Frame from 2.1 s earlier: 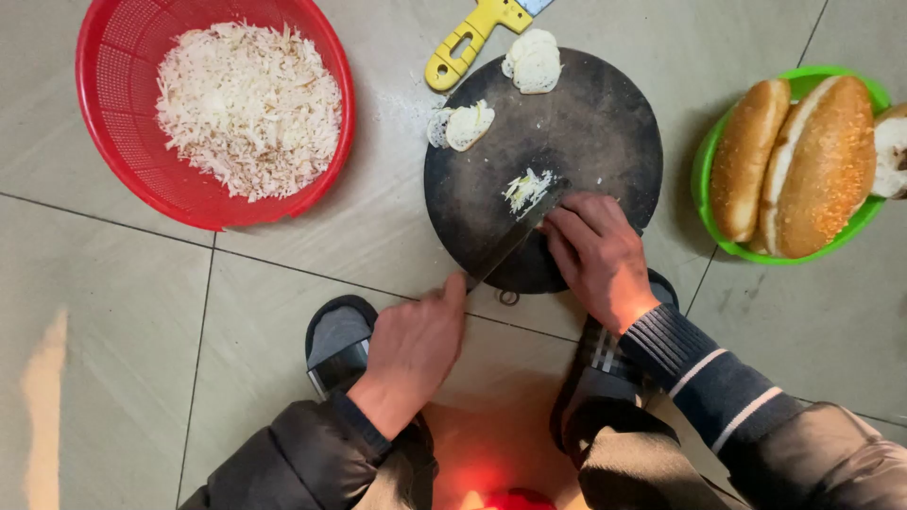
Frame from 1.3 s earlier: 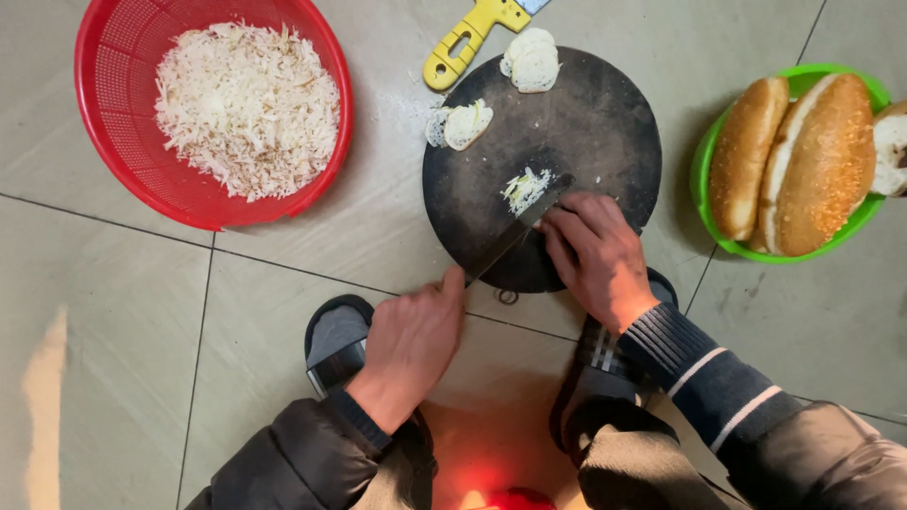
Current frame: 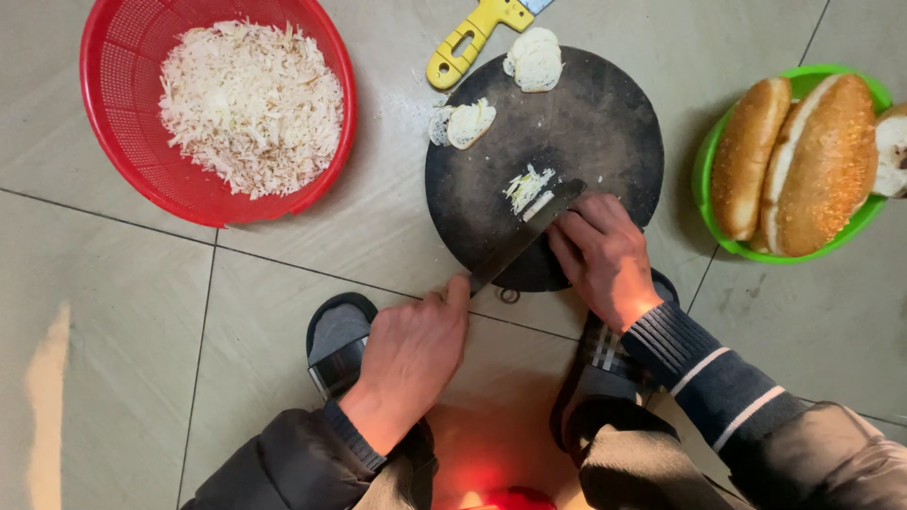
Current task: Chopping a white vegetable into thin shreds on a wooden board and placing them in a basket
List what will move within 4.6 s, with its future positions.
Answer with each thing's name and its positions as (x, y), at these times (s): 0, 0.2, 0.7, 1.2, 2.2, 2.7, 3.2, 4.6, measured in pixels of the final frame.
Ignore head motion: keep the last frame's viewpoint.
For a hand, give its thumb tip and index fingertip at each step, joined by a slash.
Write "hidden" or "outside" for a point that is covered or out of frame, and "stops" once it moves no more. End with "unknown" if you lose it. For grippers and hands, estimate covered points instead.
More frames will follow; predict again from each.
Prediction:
dark-bladed kitchen knife: (520, 238) (517, 238) (517, 241) (533, 225) (538, 217) (525, 238) (521, 239) (529, 229)
left hand: (437, 316)/(449, 306) (435, 315)/(447, 308) (432, 320)/(446, 312) (455, 301)/(463, 296) (463, 290)/(471, 284) (451, 319)/(454, 307) (445, 321)/(452, 313) (457, 307)/(462, 295)

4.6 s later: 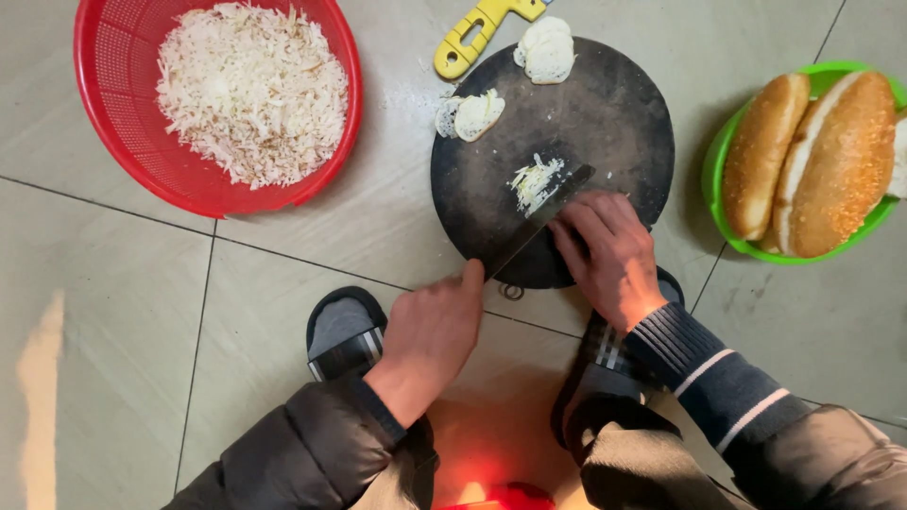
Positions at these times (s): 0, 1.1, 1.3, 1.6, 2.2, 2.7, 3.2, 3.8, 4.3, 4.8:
dark-bladed kitchen knife: (534, 224) (530, 232) (533, 227) (542, 218) (555, 206) (524, 231) (529, 235) (539, 225) (541, 221) (528, 232)
left hand: (460, 301)/(465, 290) (455, 313)/(461, 302) (459, 307)/(465, 301) (471, 294)/(478, 285) (476, 278)/(483, 270) (447, 313)/(453, 304) (451, 315)/(458, 307) (463, 300)/(468, 295) (469, 298)/(474, 287) (456, 308)/(461, 300)

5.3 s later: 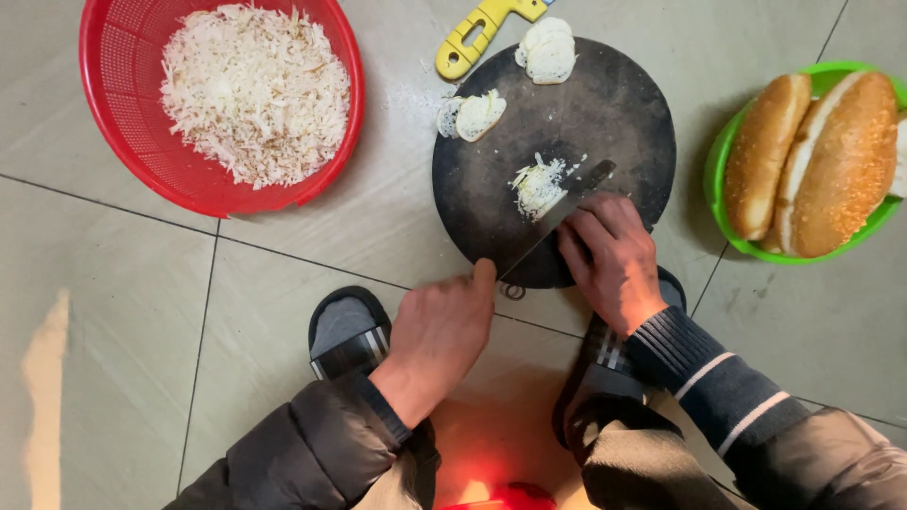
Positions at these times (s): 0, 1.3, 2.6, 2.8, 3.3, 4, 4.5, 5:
dark-bladed kitchen knife: (550, 221) (547, 221) (544, 230) (535, 235) (532, 237) (566, 206) (563, 216) (540, 237)
left hand: (470, 299)/(477, 293) (472, 298)/(478, 288) (461, 309)/(470, 301) (456, 315)/(463, 307) (453, 318)/(462, 310) (482, 274)/(489, 270) (484, 300)/(487, 280) (461, 315)/(470, 306)

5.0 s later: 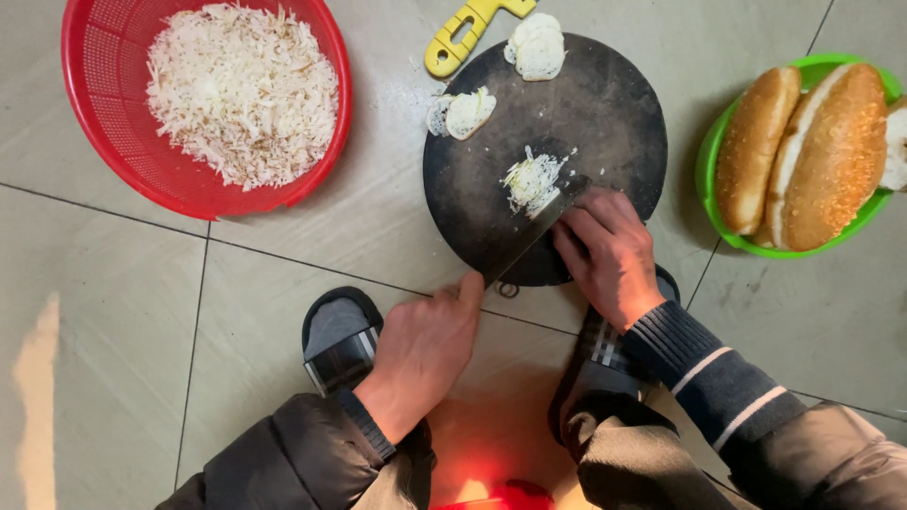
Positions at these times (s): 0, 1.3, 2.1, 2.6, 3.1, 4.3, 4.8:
dark-bladed kitchen knife: (531, 234) (527, 238) (576, 191) (546, 226) (536, 230) (534, 236) (547, 220)
left hand: (454, 313)/(463, 304) (447, 320)/(457, 311) (496, 254)/(501, 253) (466, 307)/(470, 300) (456, 305)/(466, 300) (453, 309)/(462, 304) (469, 293)/(477, 289)

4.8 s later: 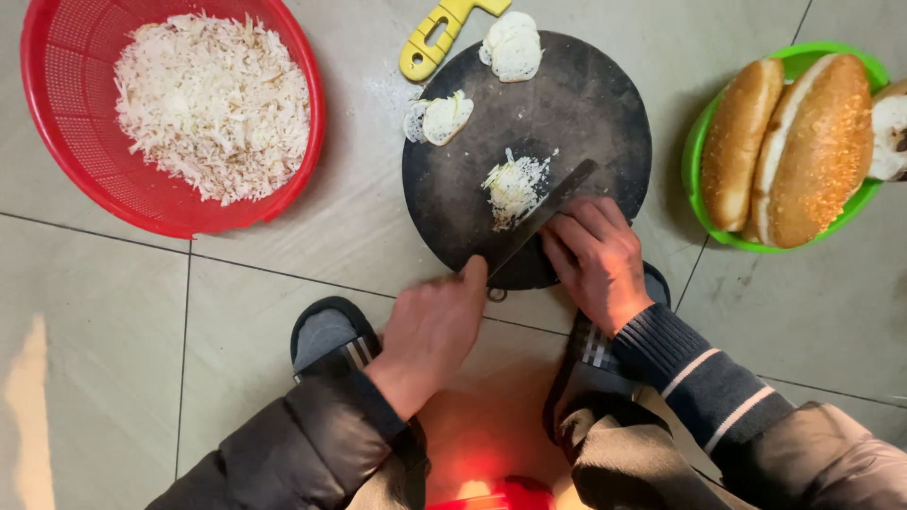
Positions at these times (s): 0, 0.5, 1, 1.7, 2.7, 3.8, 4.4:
dark-bladed kitchen knife: (534, 220) (554, 199) (525, 234) (559, 197) (540, 220) (530, 235) (559, 203)
left hand: (458, 296)/(466, 292) (475, 275)/(480, 265) (446, 308)/(453, 305) (481, 267)/(486, 261) (462, 288)/(468, 286) (449, 306)/(458, 303) (478, 269)/(486, 268)

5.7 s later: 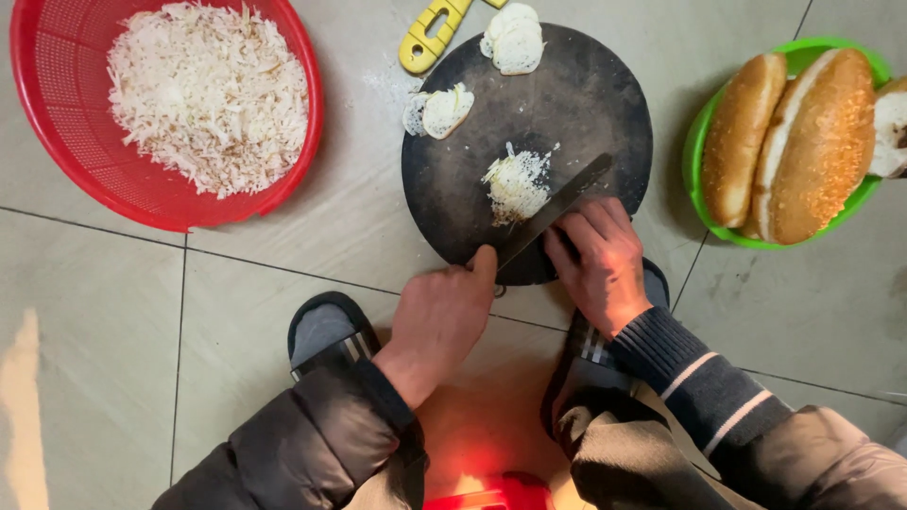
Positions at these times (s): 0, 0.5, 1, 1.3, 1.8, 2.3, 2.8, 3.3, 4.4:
dark-bladed kitchen knife: (548, 213) (548, 212) (528, 234) (556, 206) (550, 216) (536, 230) (554, 208) (541, 233) (540, 230)
left hand: (465, 282)/(474, 279) (463, 285)/(470, 281) (445, 306)/(453, 304) (473, 275)/(483, 274) (470, 289)/(469, 285) (449, 301)/(460, 297) (485, 278)/(479, 276) (462, 305)/(463, 302) (459, 303)/(464, 297)
right hand: (546, 219)/(557, 227) (546, 223)/(554, 224) (547, 219)/(557, 232) (545, 220)/(553, 228) (547, 221)/(560, 229) (549, 220)/(562, 230) (550, 227)/(566, 232) (554, 232)/(575, 245) (556, 229)/(571, 242)

